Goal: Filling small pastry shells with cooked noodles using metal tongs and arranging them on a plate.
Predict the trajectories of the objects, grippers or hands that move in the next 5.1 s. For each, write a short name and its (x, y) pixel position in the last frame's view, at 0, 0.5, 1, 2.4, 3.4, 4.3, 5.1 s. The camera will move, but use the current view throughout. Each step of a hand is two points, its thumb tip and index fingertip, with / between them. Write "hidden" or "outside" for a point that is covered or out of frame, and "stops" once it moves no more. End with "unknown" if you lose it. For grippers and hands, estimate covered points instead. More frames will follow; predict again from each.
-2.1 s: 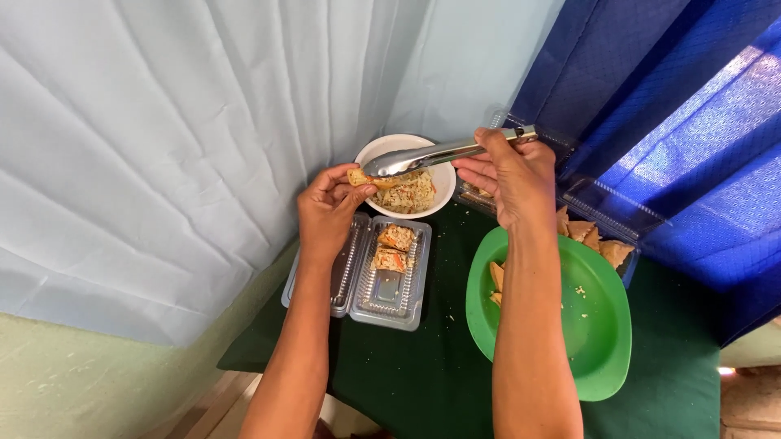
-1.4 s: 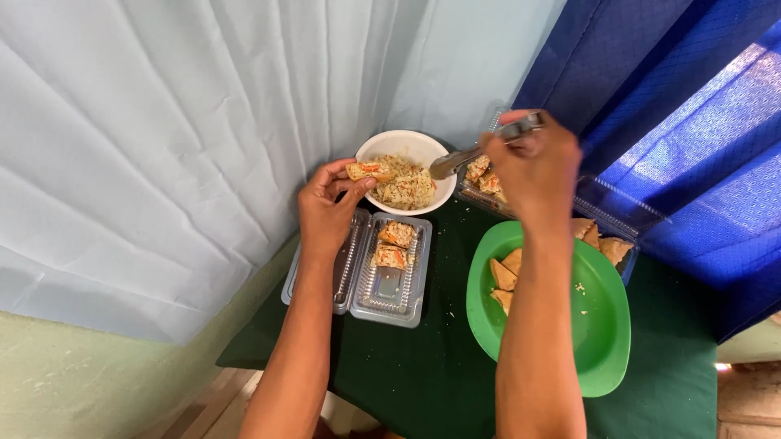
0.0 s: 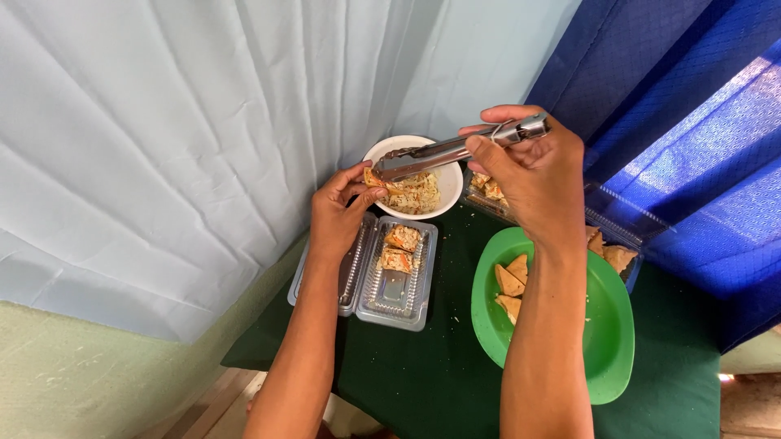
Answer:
metal tongs: (454, 149) (439, 154) (454, 157) (466, 156) (474, 163) (449, 161) (476, 156)
right hand: (466, 139)/(484, 117) (473, 137)/(476, 144) (490, 141)/(491, 152) (473, 147)/(485, 139) (483, 155)/(488, 144) (458, 150)/(467, 142) (481, 147)/(489, 142)

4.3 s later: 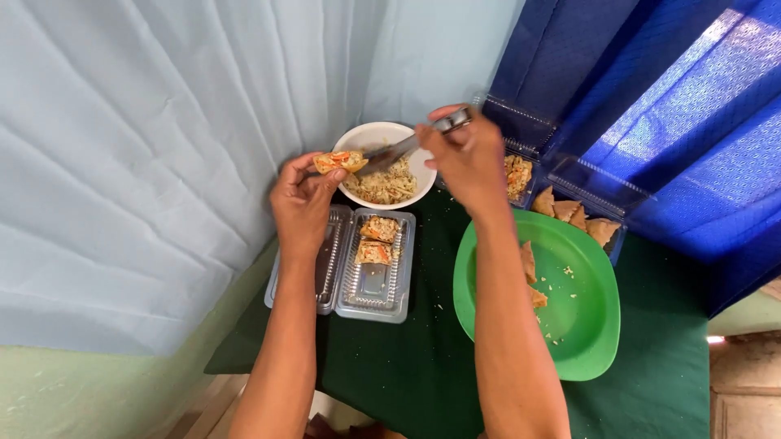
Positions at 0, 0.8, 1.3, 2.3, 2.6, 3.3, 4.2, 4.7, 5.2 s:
metal tongs: (411, 143) (437, 135) (426, 142) (422, 130) (433, 126) (436, 125) (436, 121) (437, 130) (421, 141)
right hand: (420, 130)/(429, 121) (442, 125)/(450, 119) (435, 130)/(444, 125) (445, 109)/(456, 102) (463, 104)/(473, 98) (471, 107)/(474, 112) (476, 102)/(480, 104) (476, 107)/(480, 109) (455, 120)/(458, 127)

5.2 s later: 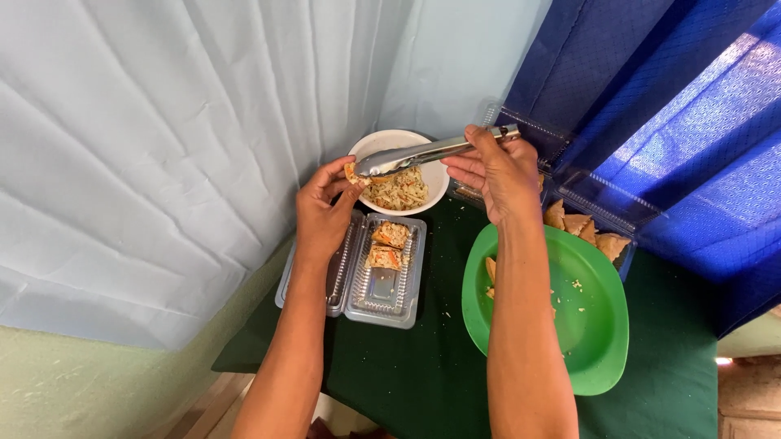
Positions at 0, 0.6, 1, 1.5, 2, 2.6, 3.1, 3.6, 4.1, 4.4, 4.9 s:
metal tongs: (437, 150) (457, 150) (452, 145) (456, 140) (461, 148) (475, 142) (377, 191) (367, 200) (433, 151) (425, 164) (369, 195)
noodle-filled pastry shell: (362, 177) (366, 173) (367, 176) (379, 169) (377, 167) (357, 164) (288, 229) (275, 236) (299, 224) (301, 222) (296, 229)
left hand: (367, 184)/(355, 158) (368, 182)/(352, 160) (370, 187)/(358, 164) (378, 178)/(370, 156) (381, 176)/(369, 155) (357, 174)/(344, 153) (287, 240)/(269, 223) (278, 244)/(258, 228) (296, 240)/(282, 218) (297, 238)/(284, 216) (296, 243)/(280, 224)
right hand: (471, 131)/(474, 137) (492, 131)/(492, 141) (495, 125)/(494, 135) (499, 121)/(498, 133) (496, 129)/(496, 139) (516, 120)/(519, 122) (385, 169)/(393, 158) (368, 193)/(376, 174) (449, 141)/(459, 119) (440, 159)/(444, 133) (371, 202)/(367, 183)

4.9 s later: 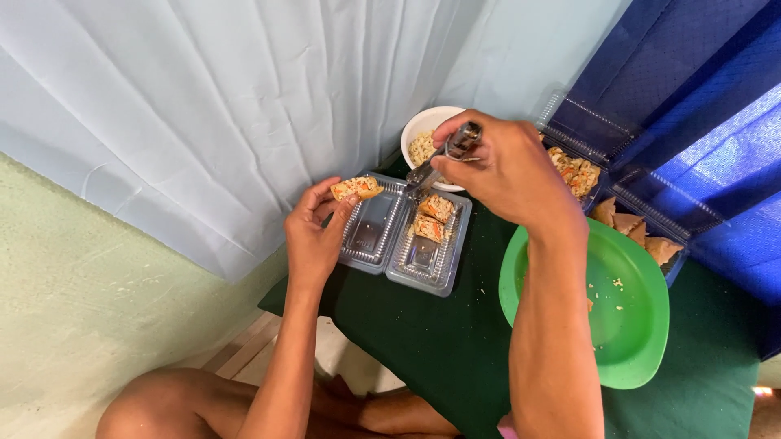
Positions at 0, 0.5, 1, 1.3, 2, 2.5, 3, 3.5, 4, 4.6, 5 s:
metal tongs: (442, 161) (460, 152) (533, 128) (503, 140) (510, 137) (506, 123) (536, 127) (549, 121) (527, 109) (523, 112) (519, 115)
noodle-filled pastry shell: (356, 189) (355, 190) (383, 171) (426, 139) (423, 137) (422, 139) (425, 142) stops
left hand: (355, 203)/(342, 182) (354, 204)/(341, 183) (382, 181)/(366, 161) (422, 149)/(410, 128) (421, 146)/(408, 128) (421, 149)/(405, 129) (425, 155)/(406, 131) (426, 158)/(411, 129) stops
right hand: (443, 168)/(442, 148) (462, 153)/(463, 133) (538, 121)/(551, 106) (526, 123)/(535, 125) (524, 124)/(536, 118) (522, 112)/(536, 106) (549, 116)/(560, 110) (568, 108)/(575, 101) (556, 91)/(570, 87) (559, 90)/(569, 89) (561, 93)/(564, 94)

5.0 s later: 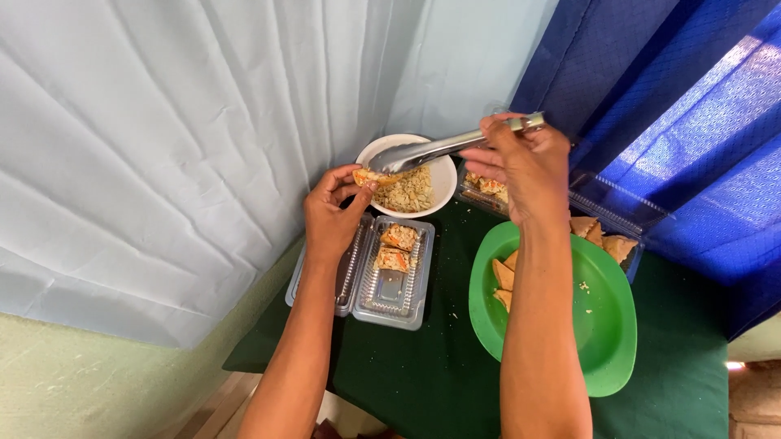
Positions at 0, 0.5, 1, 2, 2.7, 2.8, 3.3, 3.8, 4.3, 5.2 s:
metal tongs: (454, 143) (475, 153) (456, 154) (461, 136) (434, 156) (441, 156) (478, 143) (480, 147) (464, 157) (455, 139)
right hand: (487, 120)/(492, 118) (490, 140)/(497, 137) (465, 141)/(475, 143) (487, 116)/(498, 112) (469, 136)/(469, 149) (476, 136)/(477, 150) (511, 122)/(517, 128) (494, 136)/(501, 130) (472, 148)/(480, 140) (483, 116)/(494, 110)

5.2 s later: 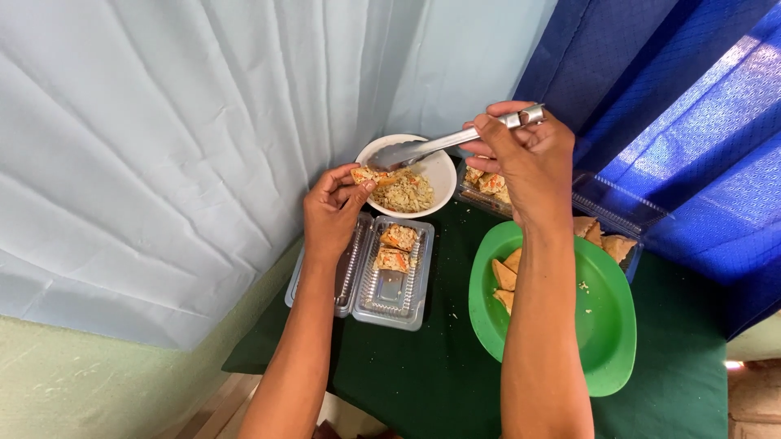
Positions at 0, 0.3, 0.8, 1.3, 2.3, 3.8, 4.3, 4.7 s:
metal tongs: (454, 139) (458, 133) (442, 153) (470, 132) (431, 151) (433, 156) (458, 156) (489, 152)
right hand: (482, 116)/(493, 110) (492, 111)/(499, 108) (476, 134)/(478, 146) (512, 113)/(516, 111) (467, 131)/(469, 141) (467, 134)/(469, 149) (493, 136)/(496, 150) (510, 130)/(516, 138)

